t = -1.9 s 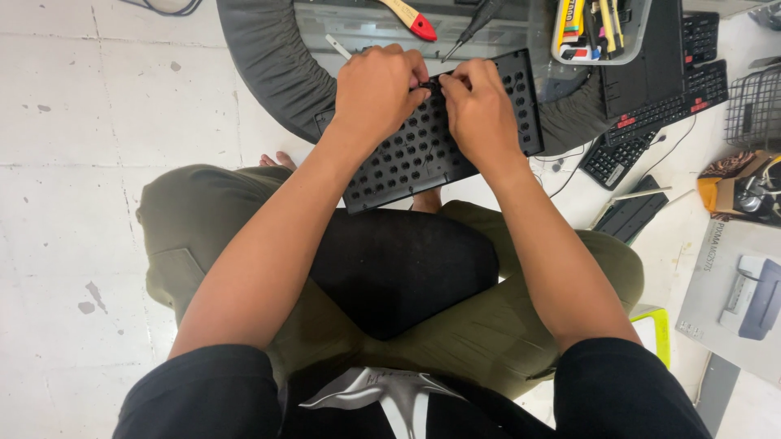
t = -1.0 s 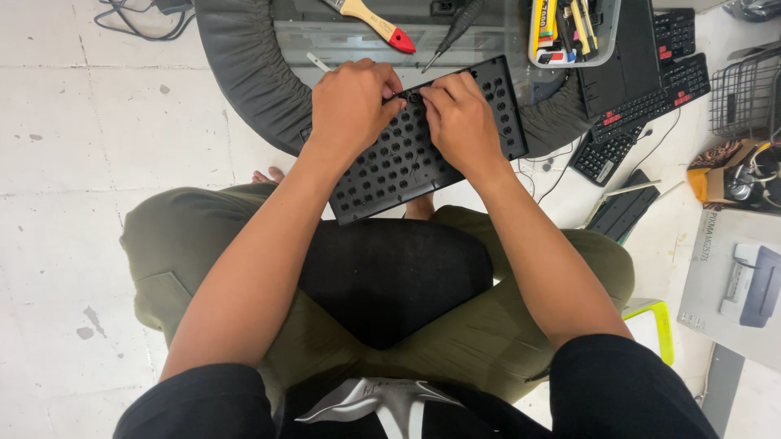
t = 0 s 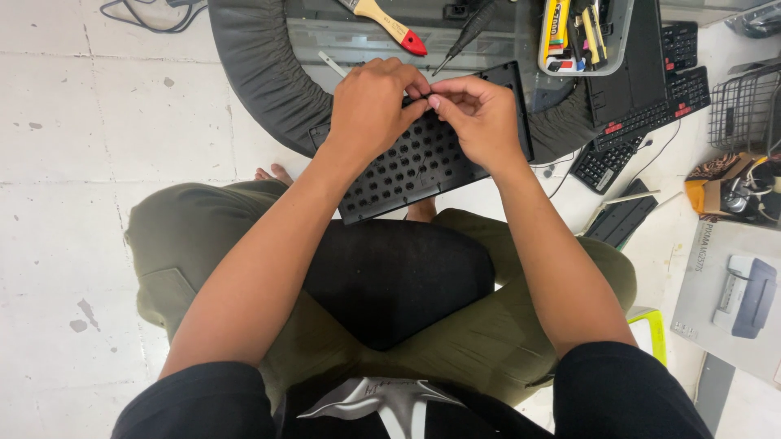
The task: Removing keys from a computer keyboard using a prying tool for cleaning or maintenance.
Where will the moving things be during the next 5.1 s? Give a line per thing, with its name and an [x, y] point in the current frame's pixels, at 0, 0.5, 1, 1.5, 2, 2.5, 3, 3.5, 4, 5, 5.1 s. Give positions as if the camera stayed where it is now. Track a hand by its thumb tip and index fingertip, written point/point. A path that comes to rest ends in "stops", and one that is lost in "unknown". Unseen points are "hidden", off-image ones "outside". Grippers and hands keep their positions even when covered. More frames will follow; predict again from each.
black keyless keyboard frame: [421, 144] [420, 144] [420, 145] [416, 144] [422, 146] [440, 137] [449, 129] [329, 33] [250, 38] [260, 0] [261, 13]
clear plastic tub of tools: [585, 27] [585, 27] [585, 27] [585, 27] [585, 27] [585, 27] [585, 27] [585, 27] [585, 27] [528, 46] [517, 49]
left hand: [426, 105]/[421, 90] [416, 116]/[406, 85] [406, 120]/[395, 87] [387, 95]/[377, 81] [409, 125]/[391, 94] [429, 214]/[431, 105] [433, 204]/[441, 87] [379, 91]/outside [319, 52]/outside [317, 57]/[227, 12] [315, 55]/[228, 12]
right hand: [430, 97]/[431, 87] [475, 83]/[476, 75] [443, 94]/[444, 88] [449, 96]/[449, 86] [466, 82]/[459, 74] [495, 68]/[521, 45] [527, 59]/[541, 43] [542, 40]/[539, 35] [457, 93]/[465, 72] [484, 101]/[489, 88] [471, 107]/[475, 92]

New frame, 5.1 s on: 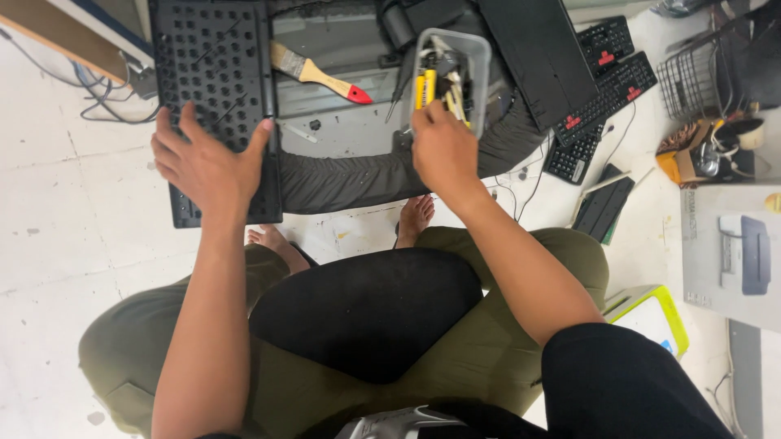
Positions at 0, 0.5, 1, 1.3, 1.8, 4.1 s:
black keyless keyboard frame: [217, 104] [222, 102] [218, 101] [214, 109] [257, 112] [253, 123]
clear plastic tub of tools: [449, 85] [429, 95] [427, 101] stops
left hand: [271, 127]/[188, 109] [253, 118]/[187, 108] [213, 126]/[153, 125] [210, 134]/[167, 152] [244, 151]/[237, 154] [210, 120]/[196, 118]
right hand: [422, 142]/[422, 129] [387, 176]/[404, 146] [352, 225]/[335, 209] [347, 225]/[328, 215] [332, 211]/[317, 205] unknown

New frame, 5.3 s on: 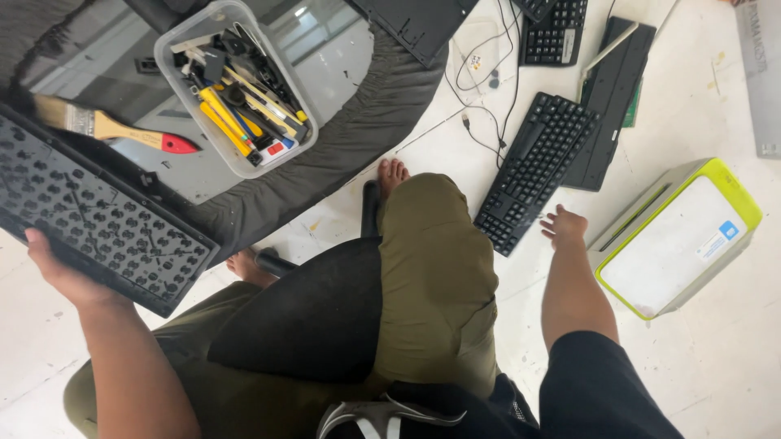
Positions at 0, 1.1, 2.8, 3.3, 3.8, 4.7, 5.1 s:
black keyless keyboard frame: [85, 213] [119, 201] hidden hidden [55, 365] [21, 275] [34, 260]
flat black keyboard back panel: [417, 22] [448, 31] [89, 241] [83, 171] [190, 115] [317, 6] outside
oval table with gray fabric rim: [177, 85] [229, 123] outside [46, 284] [59, 231] [144, 156] [155, 144]
left hand: [32, 235]/[57, 197] [59, 213]/[15, 207] unknown
right hand: [557, 204]/[554, 207] [440, 30]/[471, 18] [153, 296]/[188, 255] [171, 228]/[210, 192] [243, 142]/[262, 114] [372, 62]/[353, 41] [373, 52]/[356, 25]

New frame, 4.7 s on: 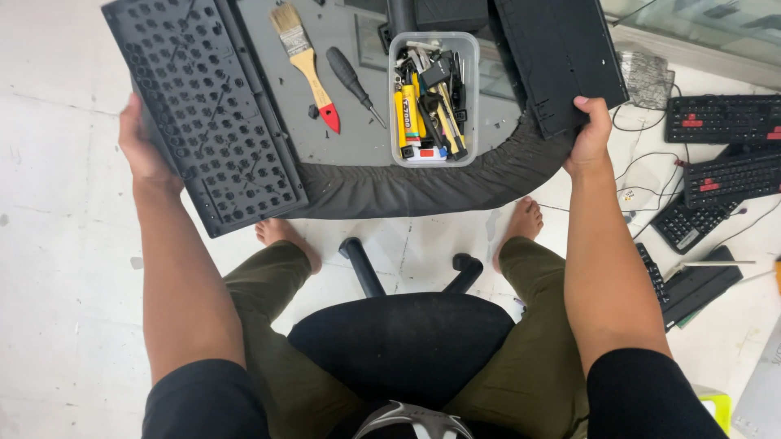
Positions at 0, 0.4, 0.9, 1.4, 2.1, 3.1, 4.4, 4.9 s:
black keyless keyboard frame: [204, 107] [223, 102] [231, 98] [236, 103] [247, 105] [252, 97] [252, 115] [403, 114]
flat black keyboard back panel: [559, 43] [568, 31] [560, 11] [560, 17] [551, 9] [525, 1] stops
oval table with gray fabric rim: [366, 73] [383, 71] [379, 68] [383, 77] [379, 63] [358, 81] stops
left hand: [139, 97]/[173, 77] [170, 98]/[176, 78] [170, 97]/[169, 59] [169, 98]/[164, 66] [190, 92]/[156, 68] [171, 60]/[171, 38] [202, 74]/[198, 58] [228, 68]/[211, 43]
right hand: [580, 100]/[566, 80] [586, 93]/[576, 70] [588, 94]/[588, 71] [586, 95]/[579, 80] [615, 56]/[643, 70] [349, 2]/outside [186, 77]/[176, 81] unknown

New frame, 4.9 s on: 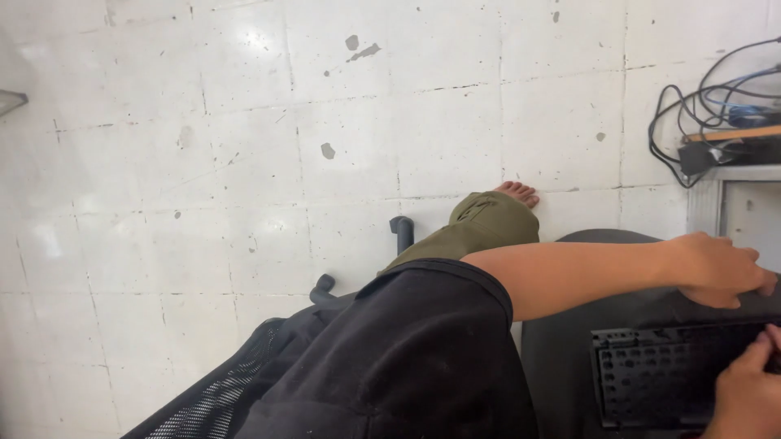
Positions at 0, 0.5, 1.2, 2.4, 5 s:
black keyless keyboard frame: outside outside [729, 353] [712, 370] [726, 411]
left hand: [744, 309]/[773, 295] outside [753, 277]/[768, 268] [745, 357]/outside [736, 351]/outside

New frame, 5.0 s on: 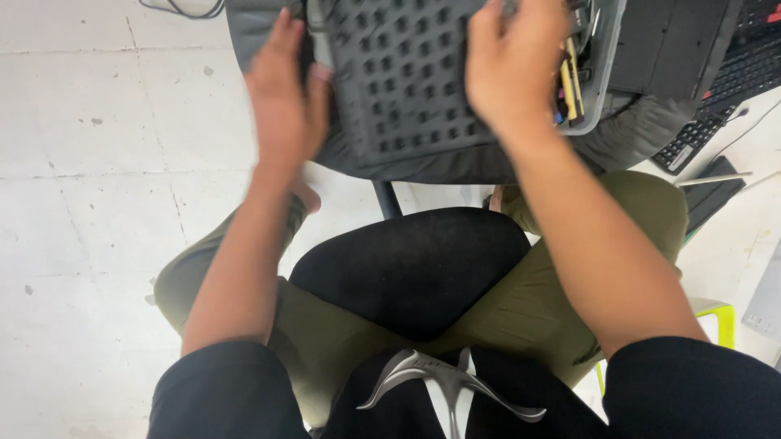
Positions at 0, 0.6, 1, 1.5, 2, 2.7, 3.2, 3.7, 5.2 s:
black keyless keyboard frame: [415, 55] [336, 49] [345, 53] [341, 38] [323, 34] stops
flat black keyboard back panel: [677, 37] [677, 37] [677, 37] [677, 37] outside outside outside outside outside
black handheld air blower: outside outside outside outside outside outside outside outside [719, 74]
left hand: [317, 76]/[296, 26] [269, 8]/outside outside outside outside [536, 84]/[537, 38] outside [779, 34]/[779, 26] outside
right hand: [481, 13]/[475, 12] [404, 85]/[404, 60] [425, 196]/[443, 145] [514, 221]/[578, 156] [634, 76]/[737, 51] outside outside outside outside

